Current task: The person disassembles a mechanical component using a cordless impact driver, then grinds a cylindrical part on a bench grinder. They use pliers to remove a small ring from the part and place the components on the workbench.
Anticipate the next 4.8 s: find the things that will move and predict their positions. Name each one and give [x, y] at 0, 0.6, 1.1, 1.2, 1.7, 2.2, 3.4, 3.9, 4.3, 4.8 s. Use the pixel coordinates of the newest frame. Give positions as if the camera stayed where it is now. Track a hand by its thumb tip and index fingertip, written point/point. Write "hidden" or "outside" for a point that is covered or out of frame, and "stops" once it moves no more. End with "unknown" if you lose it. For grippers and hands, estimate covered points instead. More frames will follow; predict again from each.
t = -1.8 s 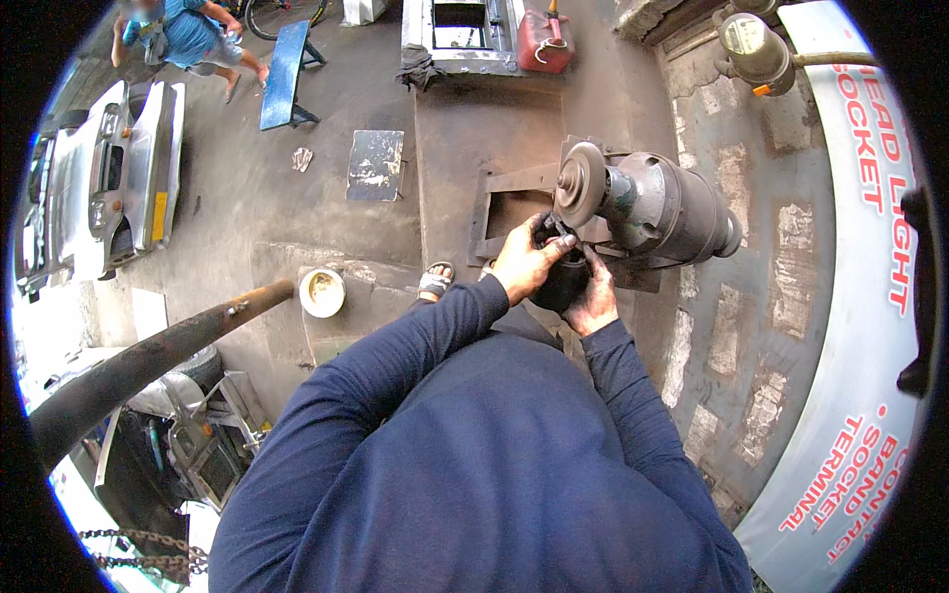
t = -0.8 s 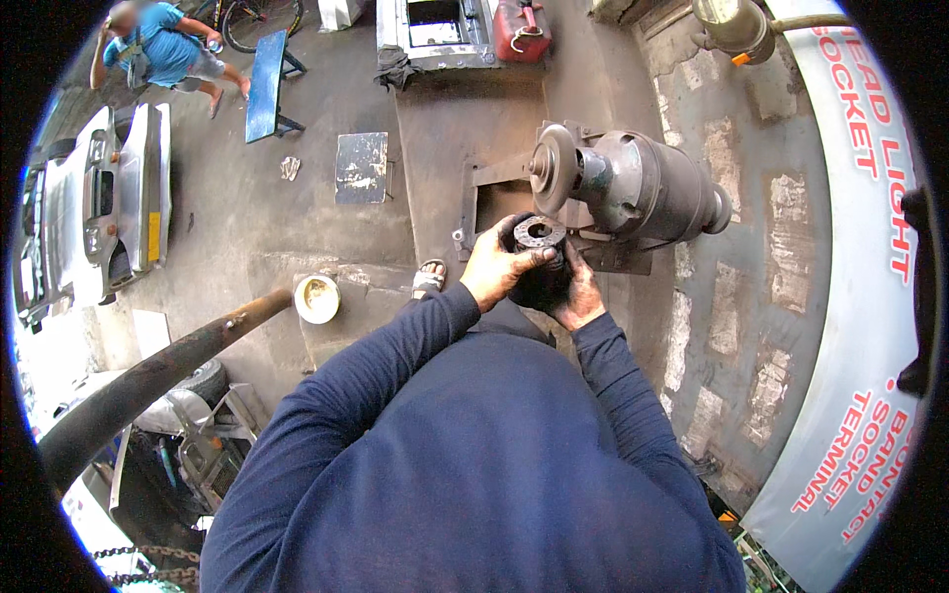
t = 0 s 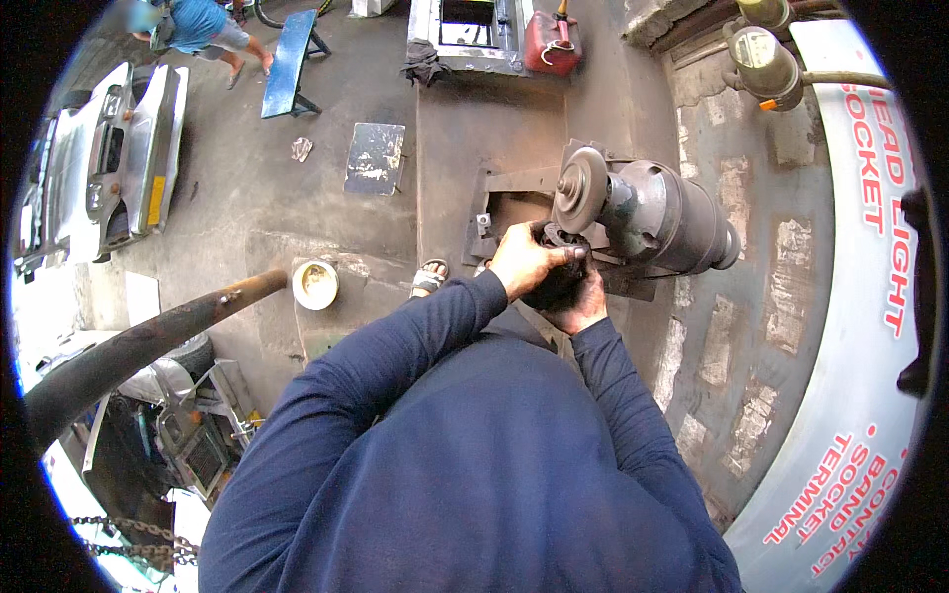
black cylindrical motor housing: [556, 280] [552, 277] [548, 281] [538, 280] [549, 306] [549, 292] [543, 281] [541, 299] [553, 288] [548, 282]
round metal brush holder plate: [564, 237] [556, 232] [556, 236] [542, 236] [558, 263] [563, 250] [547, 236] [551, 258] [562, 244] [553, 237]
left hand: [576, 252]/[567, 236] [565, 250]/[552, 232] [564, 253]/[544, 235] [553, 254]/[535, 237] [555, 289]/[554, 259] [566, 271]/[566, 249] [555, 258]/[542, 239] [551, 276]/[551, 250] [566, 267]/[563, 243] [563, 256]/[557, 238]
right hand: [586, 245]/[546, 238] [577, 243]/[536, 235] [575, 247]/[538, 239] [566, 244]/[530, 240] [573, 258]/[536, 259] [597, 259]/[552, 245] [571, 243]/[532, 241] [578, 255]/[542, 251] [590, 257]/[554, 243] [580, 251]/[548, 242]

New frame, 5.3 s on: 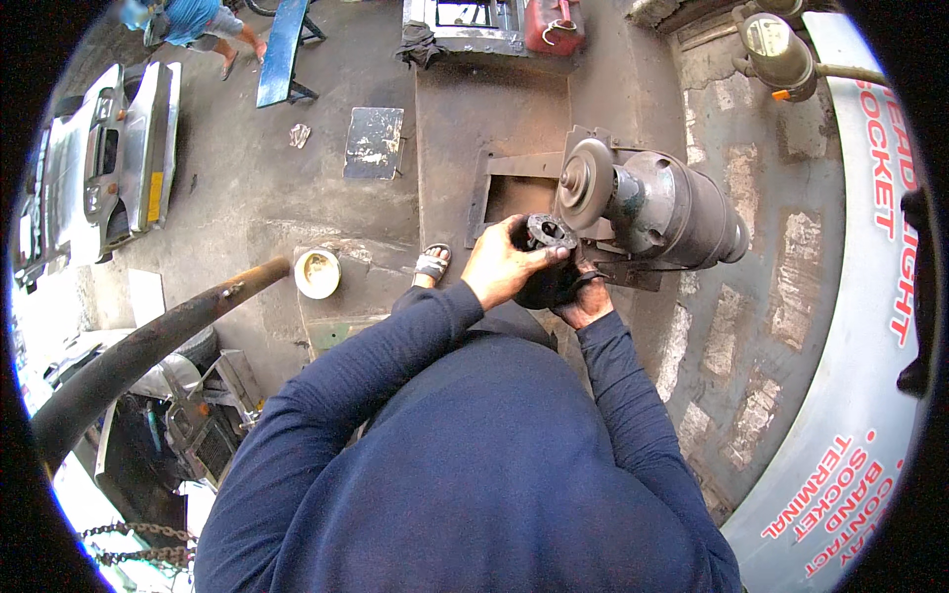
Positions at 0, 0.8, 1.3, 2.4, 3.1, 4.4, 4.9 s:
black cylindrical motor housing: [550, 279] [553, 280] [542, 270] [492, 294] [633, 369] [591, 526] [572, 538]
round metal brush holder plate: [550, 231] [559, 233] [544, 225] [512, 247] [660, 356] [589, 529] [561, 542]
left hand: [559, 256]/[545, 229] [568, 256]/[564, 228] [552, 242]/[550, 223] [465, 231]/[516, 247] [676, 340]/[666, 356] [605, 529]/[580, 528] [572, 546]/[554, 541]
right hand: [582, 244]/[546, 235] [580, 251]/[553, 241] [570, 238]/[542, 232] [588, 264]/[594, 258] [557, 424]/[552, 423] [438, 459]/[430, 454] [431, 489]/[424, 481]

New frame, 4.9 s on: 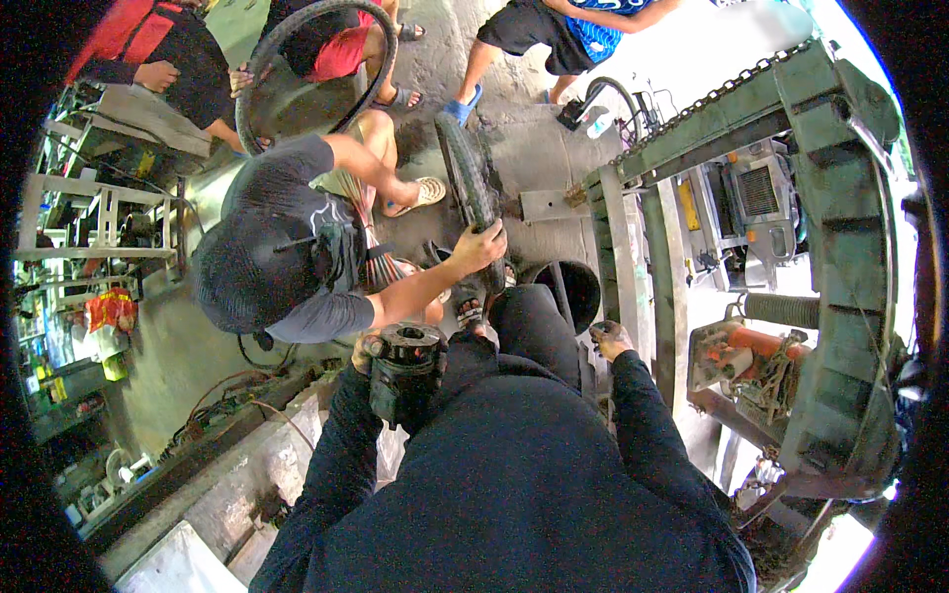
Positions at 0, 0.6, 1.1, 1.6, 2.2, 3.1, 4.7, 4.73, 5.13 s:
black cylindrical motor housing: [405, 385] [433, 291] [442, 208] [433, 88] outside outside [136, 17] [131, 22] [95, 79]
round metal brush holder plate: [408, 339] [418, 244] [420, 177] [414, 72] outside outside [122, 27] [117, 32] [87, 85]
left hand: [375, 321]/[413, 320] [375, 242]/[422, 229] [384, 196]/[434, 181] [389, 93]/[439, 89] outside outside [130, 24]/[127, 32] [124, 28]/[120, 37] [93, 79]/[88, 93]
right hand: [588, 327]/[591, 329] [566, 186]/[566, 190] [577, 131]/[578, 136] [599, 144]/[597, 140] [498, 22]/[505, 31] outside outside outside [182, 21]/[187, 18]

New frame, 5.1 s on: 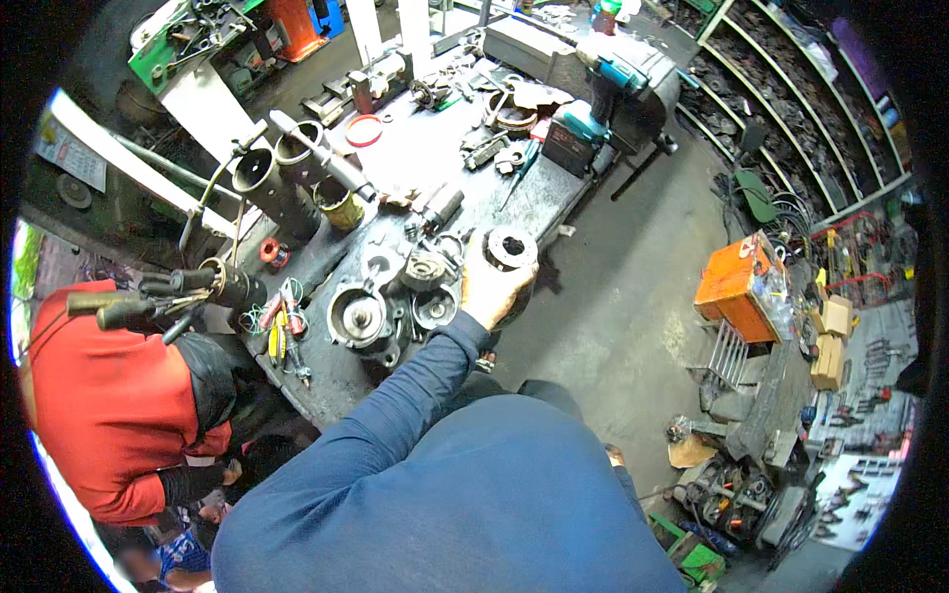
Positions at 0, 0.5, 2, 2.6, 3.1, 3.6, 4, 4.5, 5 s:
black cylindrical motor housing: [512, 276] [476, 237] hidden [494, 227] [494, 227] [494, 227] [494, 227] [494, 227] hidden
round metal brush holder plate: [510, 248] [481, 218] hidden [491, 214] [491, 214] [491, 214] [491, 214] [491, 214] hidden
left hand: [531, 270]/[500, 236] [501, 237]/[457, 217] [614, 366]/[609, 373] [606, 354]/[601, 367] [558, 365]/[545, 380] [556, 385]/[549, 394] [644, 399]/[644, 402] [705, 351]/[702, 355] [714, 351]/[710, 354]
right hand: [590, 447]/[591, 452] [639, 306]/[640, 314] [605, 71]/[601, 56] [616, 61]/[607, 44] [688, 63]/[666, 51] [657, 200]/[610, 197] [644, 223]/[586, 200] [623, 223]/[572, 196] [657, 301]/[627, 291]

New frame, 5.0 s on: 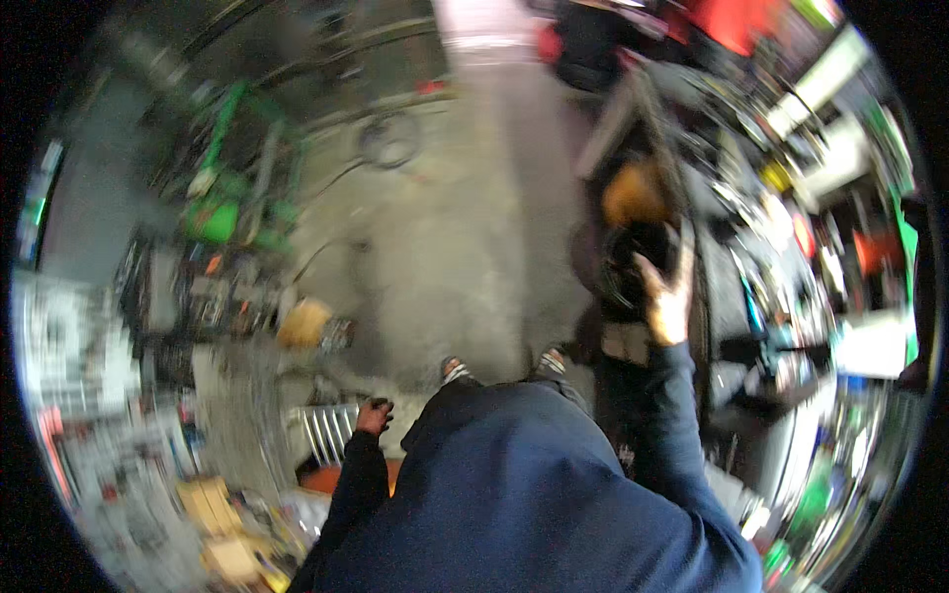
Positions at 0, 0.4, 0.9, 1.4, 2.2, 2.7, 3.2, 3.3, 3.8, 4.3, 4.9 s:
yellow-handled pliers: hidden hidden [89, 332] [89, 332] [89, 332] [98, 330] [115, 353] [170, 367] [354, 334] [624, 353] [710, 246]
left hand: [392, 402]/[390, 400] [372, 437]/[374, 448] [443, 479]/[446, 475] [383, 476]/[379, 467] [355, 482]/[361, 480] [333, 485]/[342, 484] [328, 482]/[339, 482] [304, 473]/[315, 474] [300, 421]/[296, 422] [438, 264]/[437, 254] [697, 211]/[727, 196]
right hand: [638, 262]/[683, 222] [528, 240]/[545, 191] [424, 271]/[406, 245] [334, 330]/[327, 311] [111, 321]/[110, 305] [113, 321]/[113, 315] [145, 339]/[141, 337] [201, 337]/[200, 345] [396, 335]/[382, 319] [609, 354]/[605, 350] [688, 267]/[678, 256]

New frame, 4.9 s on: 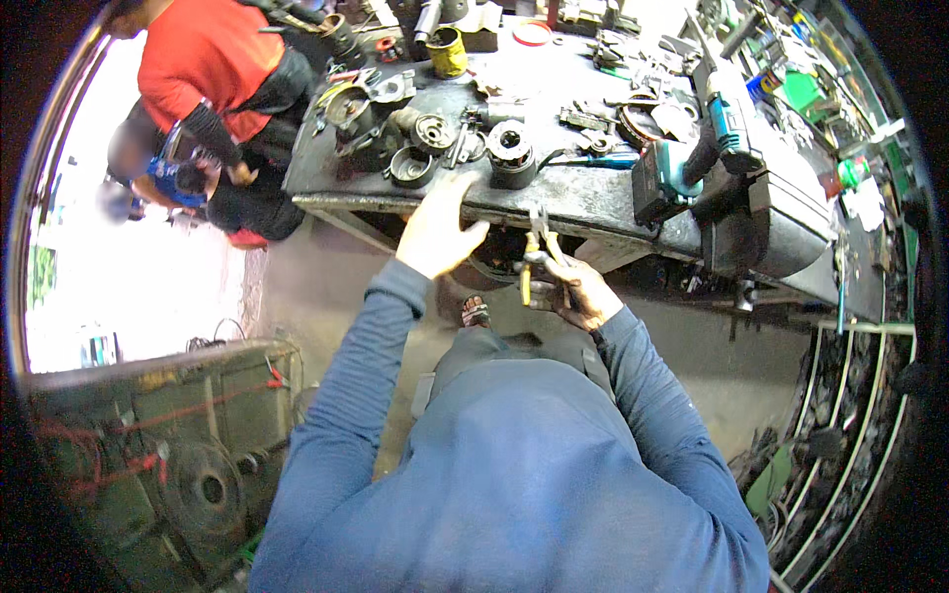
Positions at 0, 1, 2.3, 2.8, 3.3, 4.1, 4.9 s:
round metal brush holder plate: [509, 141] [505, 160] [503, 165] [484, 145] [471, 144] stops
yellow-handled pliers: [540, 251] [562, 171] [535, 180] [552, 187] [528, 183] [520, 160] [510, 164]
left hand: [483, 226]/[472, 173] [506, 187]/[486, 139] [507, 195]/[496, 147] [507, 175]/[490, 140] [466, 164]/[472, 138] [473, 142]/[480, 131] [465, 146]/[477, 135]
right hand: [548, 259]/[528, 255] [552, 209]/[516, 218] [523, 211]/[504, 219] [532, 224]/[534, 222] [508, 227]/[500, 232] [494, 190]/[472, 196] [475, 205]/[476, 214]

